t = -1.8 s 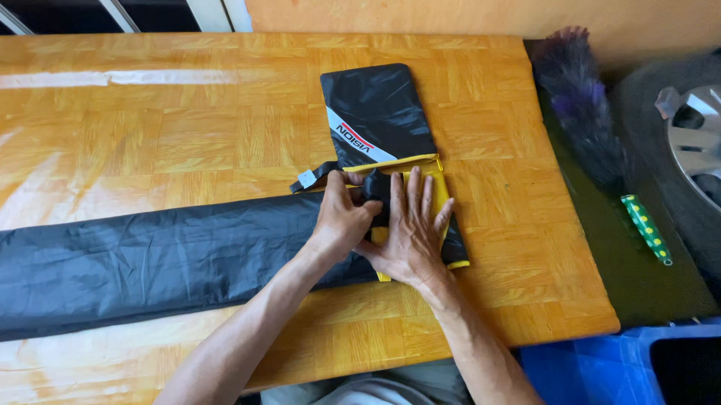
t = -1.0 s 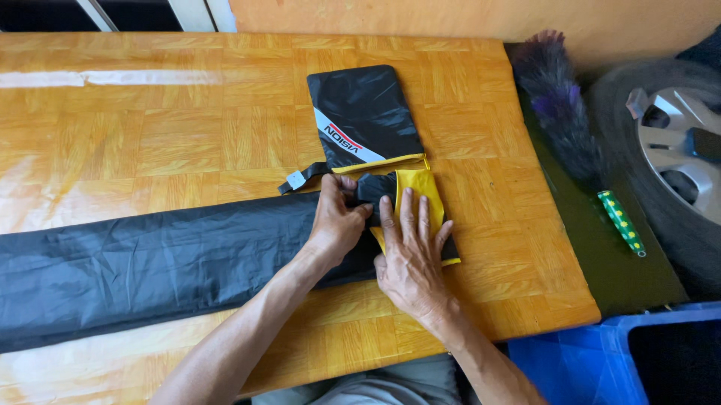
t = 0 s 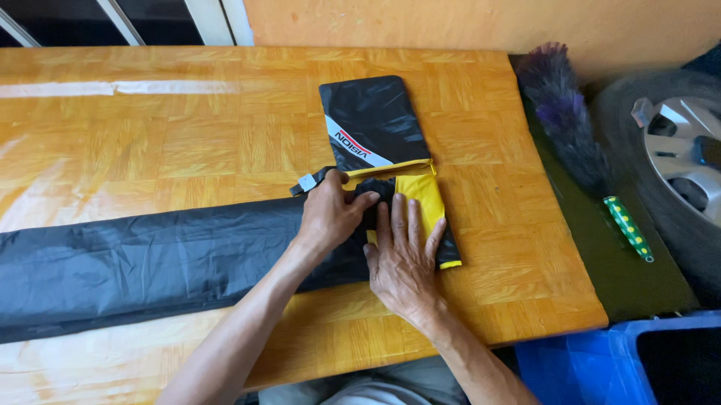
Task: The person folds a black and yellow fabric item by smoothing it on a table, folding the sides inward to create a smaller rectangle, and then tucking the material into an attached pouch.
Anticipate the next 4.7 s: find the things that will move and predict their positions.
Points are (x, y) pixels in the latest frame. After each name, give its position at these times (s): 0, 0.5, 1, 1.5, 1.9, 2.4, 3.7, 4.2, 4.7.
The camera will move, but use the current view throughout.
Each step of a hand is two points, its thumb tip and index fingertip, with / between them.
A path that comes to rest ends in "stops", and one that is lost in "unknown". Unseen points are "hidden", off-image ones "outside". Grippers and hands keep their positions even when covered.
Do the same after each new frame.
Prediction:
black and yellow raincoat fabric: (229, 258) (229, 257) (234, 254) (233, 261) (235, 260) (243, 249) (243, 246) (245, 246) (251, 244)
left hand: (375, 194)/(344, 181) (369, 203)/(351, 190) (362, 198)/(353, 192) (362, 201)/(355, 189) (363, 241)/(368, 199) (367, 236)/(372, 197) (369, 205)/(364, 193) (369, 198)/(353, 191) (367, 209)/(368, 206)
right hand: (368, 250)/(382, 205) (387, 210)/(416, 178) (356, 233)/(390, 183) (356, 232)/(376, 185) (366, 232)/(377, 181) (372, 227)/(372, 182) (363, 231)/(370, 183) (359, 231)/(372, 182) (366, 236)/(382, 178)

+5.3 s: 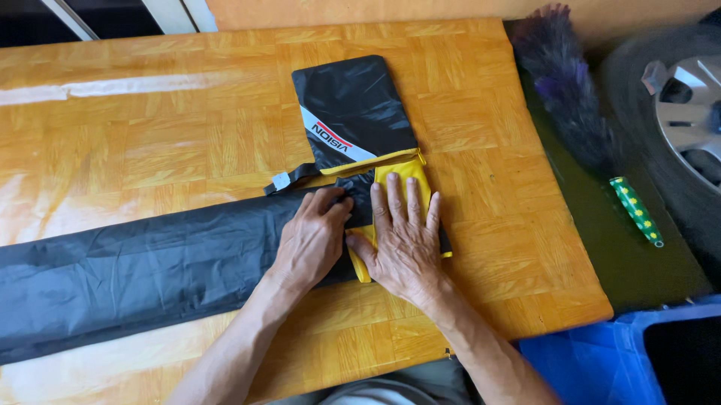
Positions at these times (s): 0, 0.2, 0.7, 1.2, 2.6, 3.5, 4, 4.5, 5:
black and yellow raincoat fabric: (221, 258) (222, 258) (215, 262) (205, 263) (161, 300) (181, 289) (233, 258) (236, 262) (228, 259)
left hand: (347, 216)/(352, 203) (345, 232)/(351, 201) (348, 234)/(349, 200) (353, 245)/(345, 201) (313, 212)/(290, 218) (294, 219)/(257, 197) (353, 199)/(330, 188) (343, 197)/(320, 185) (343, 196)/(327, 186)
right hand: (349, 241)/(375, 185) (347, 244)/(375, 186) (402, 219)/(442, 183) (396, 227)/(420, 204) (349, 287)/(300, 266) (300, 261)/(319, 210) (368, 234)/(384, 195) (339, 247)/(375, 192) (354, 215)/(370, 188)

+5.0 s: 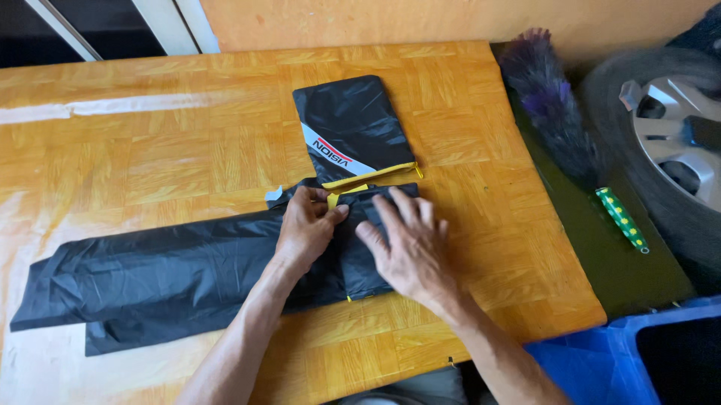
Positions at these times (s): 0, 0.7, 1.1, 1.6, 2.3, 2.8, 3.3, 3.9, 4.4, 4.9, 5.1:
black and yellow raincoat fabric: (234, 270) (237, 266) (241, 266) (239, 267) (240, 265) (241, 265) (258, 264) (244, 268) (244, 270) (262, 270) (260, 269)
left hand: (347, 207)/(331, 197) (350, 205)/(338, 199) (352, 204)/(340, 198) (371, 228)/(349, 200) (364, 225)/(346, 198) (355, 230)/(331, 203) (349, 303)/(329, 241) (343, 303)/(344, 274) (341, 306)/(344, 288) (275, 293)/(261, 251) (280, 296)/(258, 255)
right hand: (360, 226)/(374, 199) (371, 184)/(381, 193) (370, 183)/(382, 192) (363, 192)/(378, 191) (367, 227)/(389, 190) (358, 235)/(390, 191) (359, 238)/(360, 196) (336, 244)/(342, 199) (333, 246)/(341, 201) (334, 244)/(342, 197) (327, 247)/(339, 195)

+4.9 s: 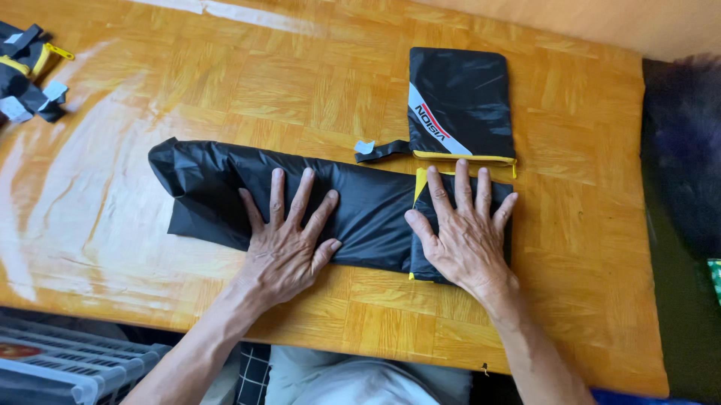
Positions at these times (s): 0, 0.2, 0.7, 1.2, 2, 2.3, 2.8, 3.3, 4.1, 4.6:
black and yellow raincoat fabric: (332, 214) (331, 212) (328, 214) (353, 206) (357, 211) (360, 213) (350, 212) (345, 209) (339, 206) (333, 204)
left hand: (338, 239)/(336, 196) (341, 244)/(331, 199) (340, 252)/(298, 177) (363, 242)/(327, 168) (377, 206)/(333, 148) (373, 203)/(323, 151) (364, 229)/(315, 154) (367, 236)/(388, 174) (381, 255)/(419, 255) (381, 261)/(434, 241)
right hand: (409, 213)/(430, 170) (401, 213)/(427, 167) (387, 236)/(427, 168) (397, 221)/(425, 169) (389, 228)/(412, 177) (389, 226)/(412, 177) (391, 226)/(431, 169) (391, 224)/(432, 170) (426, 223)/(440, 185) (468, 206)/(484, 161)

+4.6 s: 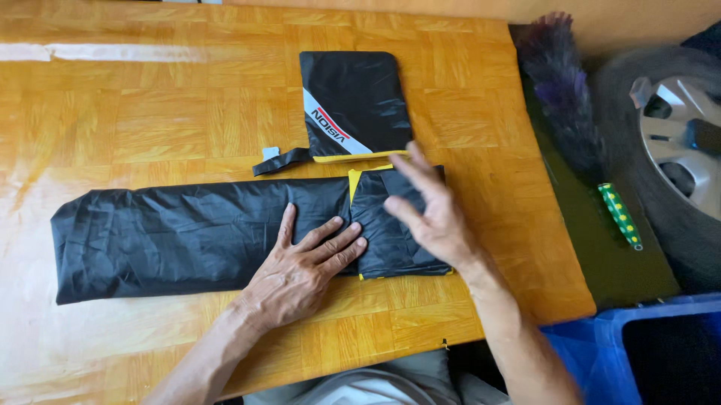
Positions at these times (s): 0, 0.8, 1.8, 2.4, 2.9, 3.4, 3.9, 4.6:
black and yellow raincoat fabric: (254, 234) (255, 235) (257, 234) (259, 234) (268, 234) (264, 236) (270, 236) (277, 234)
left hand: (320, 275)/(365, 242) (320, 278)/(365, 238) (337, 281)/(350, 271) (340, 291)/(355, 269) (325, 226)/(310, 187) (341, 246)/(342, 203) (306, 237)/(272, 197) (249, 221)/(197, 190)
right hand: (387, 199)/(390, 152) (426, 173)/(435, 175) (351, 198)/(357, 176) (354, 197)/(357, 183) (349, 203)/(358, 185) (342, 205)/(343, 183) (342, 203)/(346, 188) (343, 204)/(348, 189)

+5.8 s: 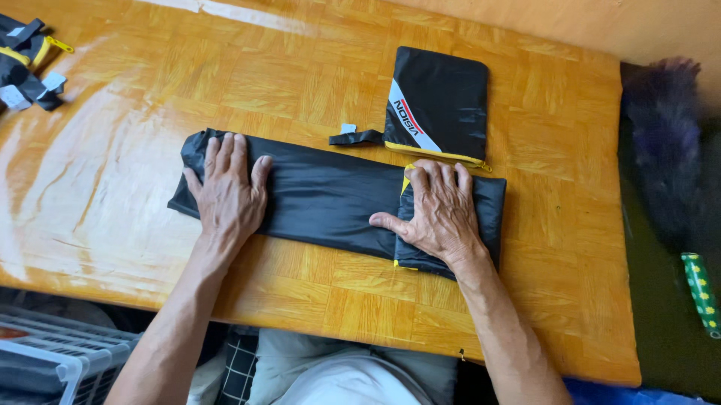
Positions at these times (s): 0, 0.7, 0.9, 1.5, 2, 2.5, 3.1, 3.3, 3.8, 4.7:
black and yellow raincoat fabric: (338, 201) (337, 202) (334, 201) (348, 199) (348, 199) (340, 196) (343, 198) (343, 201) (386, 210) (394, 208)
left hand: (268, 159)/(243, 138) (258, 222)/(176, 230) (288, 189)/(254, 187) (286, 213)/(288, 227) (280, 211)/(277, 224) (282, 199)/(277, 228) (280, 198)/(279, 224) (282, 199)/(281, 217) (299, 227)/(305, 162) (340, 226)/(342, 202)
right hand: (371, 221)/(408, 178) (374, 221)/(412, 178) (374, 221)/(411, 179) (374, 218)/(410, 178) (374, 214)/(409, 180) (391, 178)/(392, 174) (326, 150)/(318, 149) (317, 149)/(303, 150) (316, 145)/(306, 142) (349, 90)/(327, 94)

